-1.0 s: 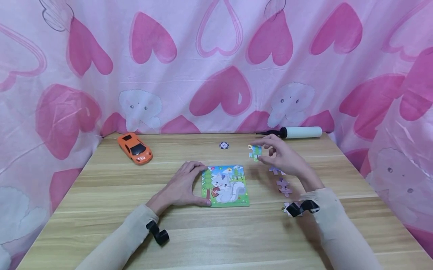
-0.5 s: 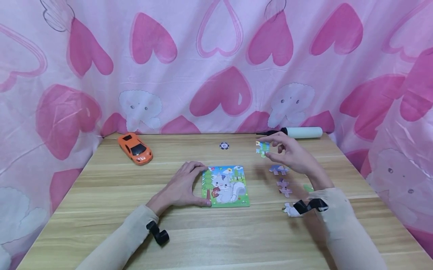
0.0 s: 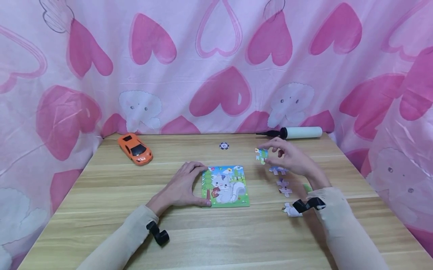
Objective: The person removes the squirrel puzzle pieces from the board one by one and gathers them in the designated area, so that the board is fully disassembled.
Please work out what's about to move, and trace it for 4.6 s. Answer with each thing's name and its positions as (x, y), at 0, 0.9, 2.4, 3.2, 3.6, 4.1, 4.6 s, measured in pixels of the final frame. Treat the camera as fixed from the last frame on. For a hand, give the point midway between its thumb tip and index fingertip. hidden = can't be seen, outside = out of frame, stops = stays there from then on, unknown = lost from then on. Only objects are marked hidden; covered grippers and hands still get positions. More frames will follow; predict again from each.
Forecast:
puzzle corner piece with sky and trees: (261, 155) (258, 169) stops
right hand: (263, 155) (259, 169) (254, 153) (244, 161) (239, 167) (234, 181) (234, 186)

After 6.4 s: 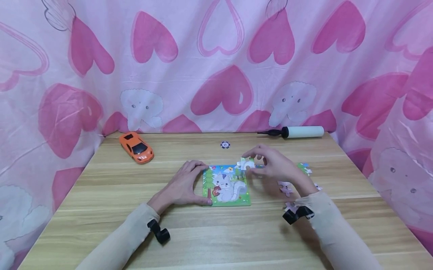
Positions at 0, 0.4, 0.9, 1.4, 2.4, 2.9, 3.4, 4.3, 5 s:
puzzle edge piece with white tail top: (246, 164) (254, 154) (259, 150) (265, 156) (262, 185) (261, 188) stops
right hand: (247, 165) (255, 156) (260, 151) (267, 157) (262, 186) (262, 188) (261, 188) (259, 183) (240, 185)

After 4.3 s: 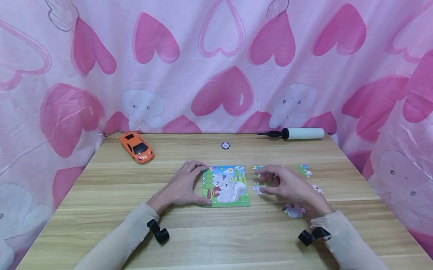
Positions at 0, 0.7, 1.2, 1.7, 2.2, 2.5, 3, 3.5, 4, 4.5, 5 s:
puzzle corner piece with grass and tail base: (242, 197) (242, 197) (240, 193) (240, 193) (239, 194) (240, 194) (243, 186) (257, 174) (266, 179) (266, 195) (267, 206)
right hand: (259, 184) (240, 186) (238, 194) (238, 196) (238, 196) (238, 196) (243, 186) (258, 174) (267, 180) (268, 196) (267, 207)

